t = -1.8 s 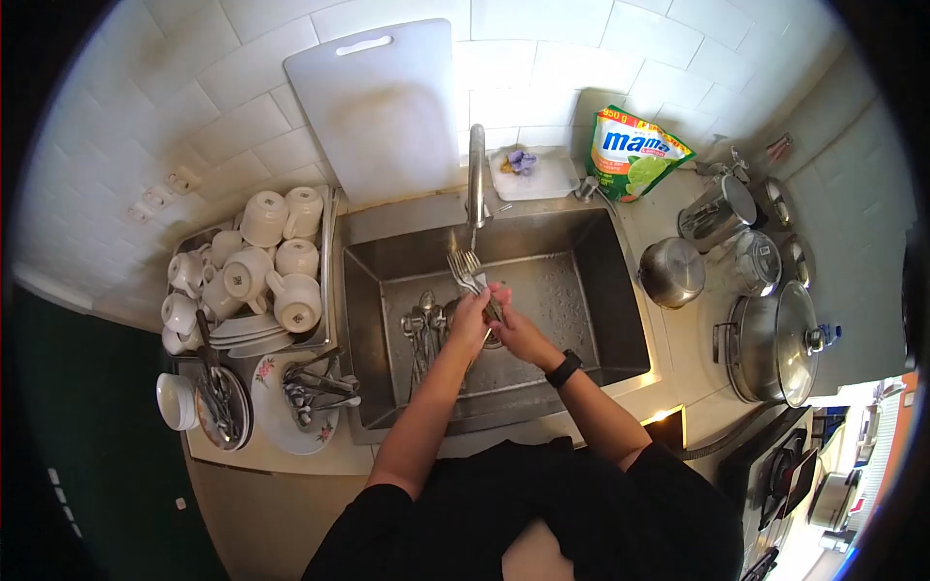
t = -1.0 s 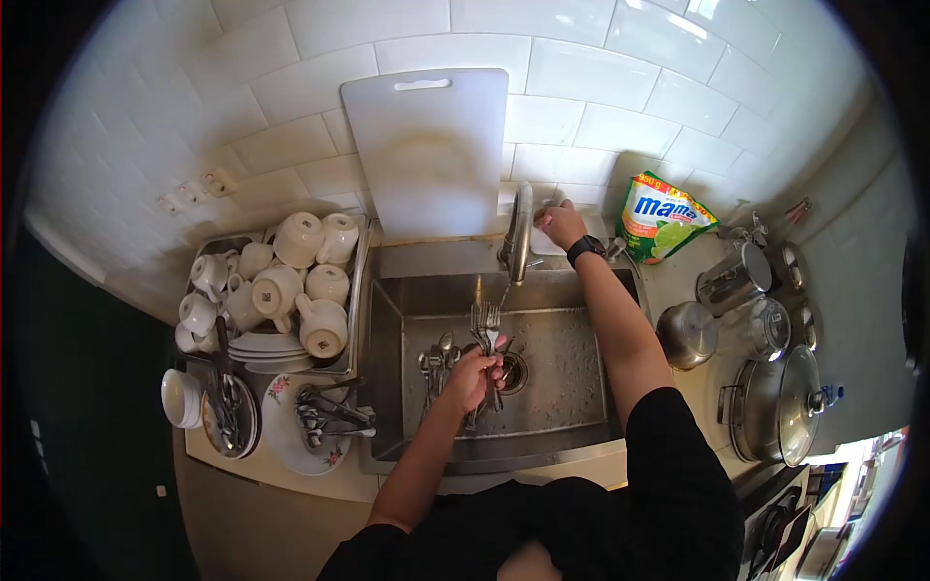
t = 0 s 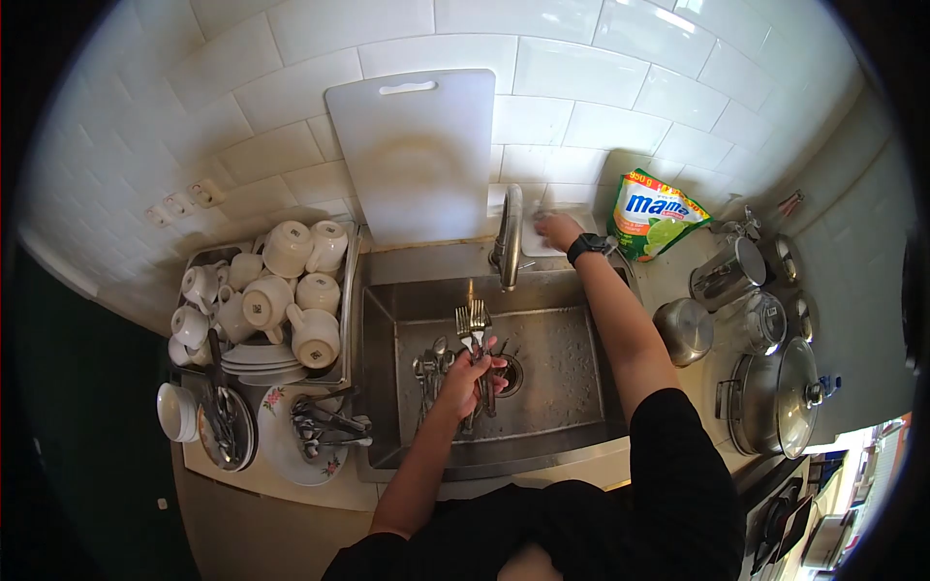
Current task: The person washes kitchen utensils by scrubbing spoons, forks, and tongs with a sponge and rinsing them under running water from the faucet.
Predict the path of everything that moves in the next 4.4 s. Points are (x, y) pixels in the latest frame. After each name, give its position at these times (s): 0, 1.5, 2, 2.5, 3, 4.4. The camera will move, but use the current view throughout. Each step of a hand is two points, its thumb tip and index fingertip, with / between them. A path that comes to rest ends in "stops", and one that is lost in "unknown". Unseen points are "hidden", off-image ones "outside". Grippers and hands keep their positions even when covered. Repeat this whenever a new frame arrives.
bunch of metal forks: (475, 344) (488, 359) (487, 377) (484, 360) (486, 377) (484, 349)
purple and yellow sponge: hidden (502, 324) (478, 340) (476, 348) (490, 346) (483, 348)
left hand: (486, 360)/(492, 342) (497, 368)/(509, 374) (494, 364)/(503, 373) (492, 368)/(497, 370) (493, 371)/(502, 376) (488, 376)/(481, 366)
right hand: (546, 242)/(542, 232) (495, 324)/(500, 315) (487, 353)/(474, 320) (475, 356)/(478, 344) (496, 353)/(500, 328) (488, 340)/(501, 327)

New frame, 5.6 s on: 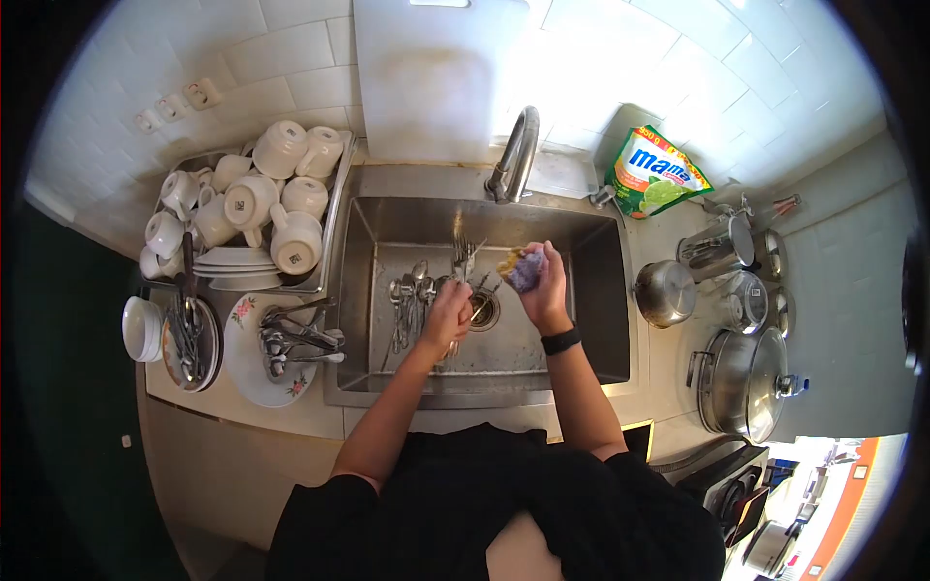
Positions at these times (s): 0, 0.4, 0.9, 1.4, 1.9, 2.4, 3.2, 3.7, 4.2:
bunch of metal forks: (462, 276) (475, 299) (476, 297) (475, 299) (473, 278) (457, 302) (444, 295) (474, 325) (478, 282)
purple and yellow sponge: (523, 269) (486, 259) (485, 266) (485, 276) (482, 286) (473, 314) (478, 324) (479, 281) (555, 197)
left hand: (463, 287)/(468, 296) (483, 305)/(494, 318) (482, 308)/(491, 319) (480, 311)/(494, 331) (480, 316)/(493, 319) (442, 275)/(449, 270) (437, 279)/(460, 278) (481, 306)/(486, 321) (486, 286)/(494, 299)
right hand: (543, 247)/(532, 246) (472, 263)/(480, 239) (500, 242)/(508, 225) (472, 272)/(471, 277) (469, 286)/(469, 284) (458, 321)/(456, 310) (462, 325)/(459, 318) (472, 282)/(470, 270) (565, 179)/(553, 182)

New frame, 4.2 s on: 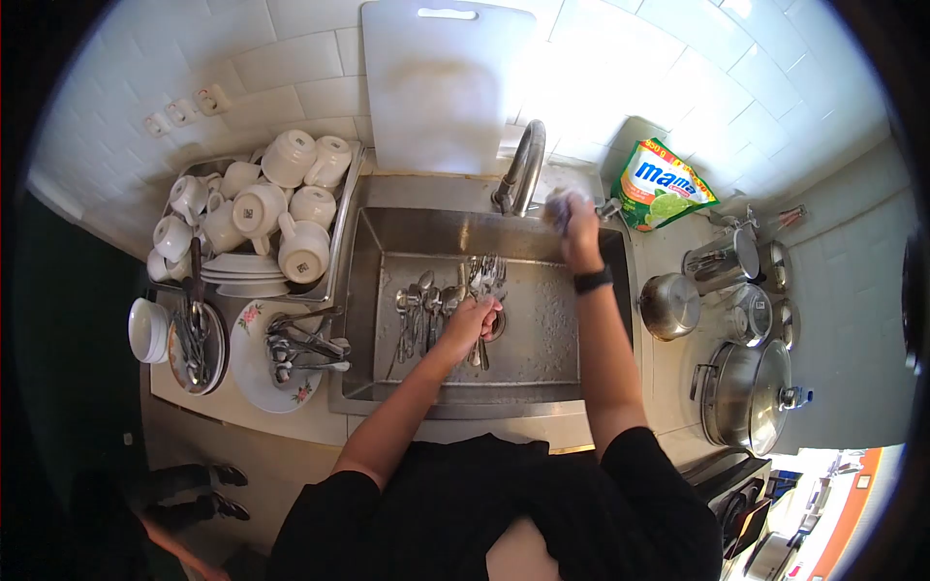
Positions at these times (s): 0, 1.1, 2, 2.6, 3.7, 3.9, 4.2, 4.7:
bunch of metal forks: (484, 295) (490, 262) (479, 314) (491, 306) (507, 294) (509, 295) (496, 286) (506, 293)
purple and yellow sponge: (561, 211) (564, 175) stops
left hand: (491, 298)/(499, 311) (504, 270)/(509, 279) (489, 289)/(489, 298) (486, 283)/(494, 291) (501, 271)/(505, 259) (504, 278)/(506, 259) (502, 265)/(507, 257) (515, 265)/(517, 249)
right hand: (571, 193)/(560, 196) (509, 204)/(513, 201) (501, 243)/(488, 235) (484, 251)/(475, 257) (514, 319)/(505, 331) (518, 316)/(508, 329) (507, 306)/(500, 324) (504, 318)/(502, 327)

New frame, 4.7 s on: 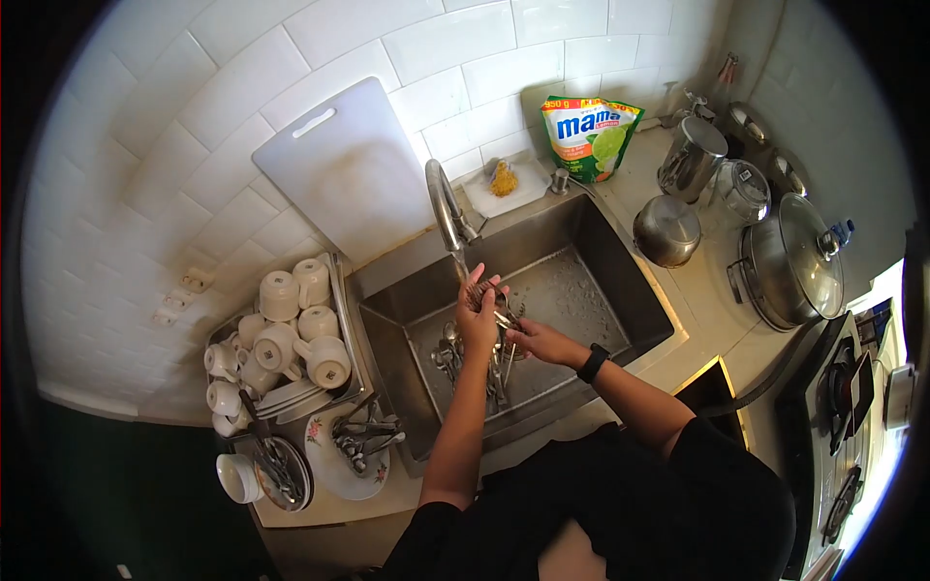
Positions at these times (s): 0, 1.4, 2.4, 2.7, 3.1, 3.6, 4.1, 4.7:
bunch of metal forks: (497, 312) (478, 303) (481, 316) (478, 308) (487, 324) stops
left hand: (488, 286)/(484, 271) (485, 314)/(484, 308) (484, 320)/(489, 317) (479, 305)/(484, 303) (487, 311)/(495, 307) (485, 316)/(494, 315) (489, 319)/(488, 312) (491, 307)/(502, 311)
right hand: (508, 334)/(515, 341) (491, 271)/(494, 262) (483, 299)/(485, 302) (472, 291)/(484, 286) (477, 292)/(482, 288) (493, 292)/(486, 281) (489, 293)/(481, 286) (480, 291)/(479, 283)

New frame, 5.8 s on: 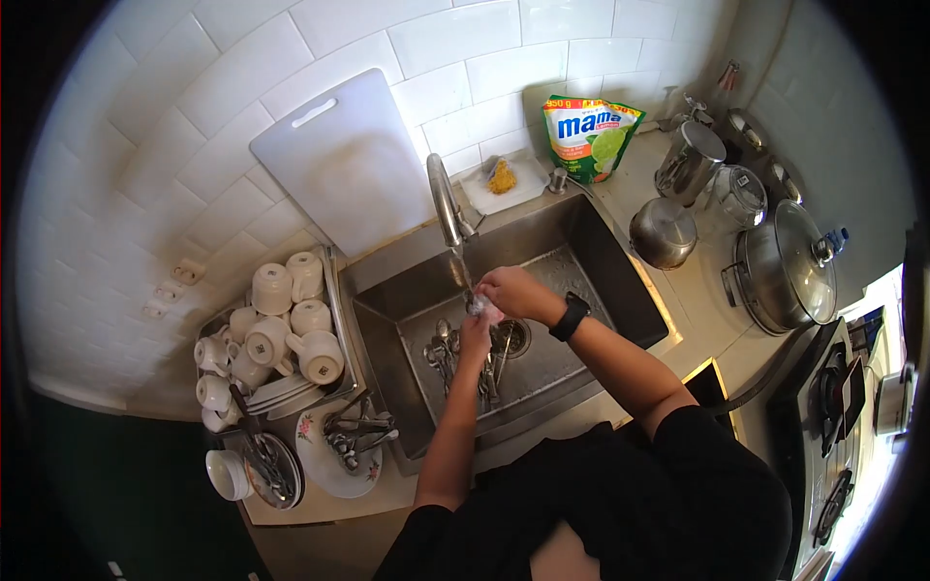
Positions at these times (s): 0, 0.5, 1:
left hand: (487, 309)/(496, 313) (482, 294)/(491, 296) (479, 293)/(487, 295)
right hand: (484, 292)/(482, 291) (510, 265)/(506, 261) (500, 253)/(481, 227)

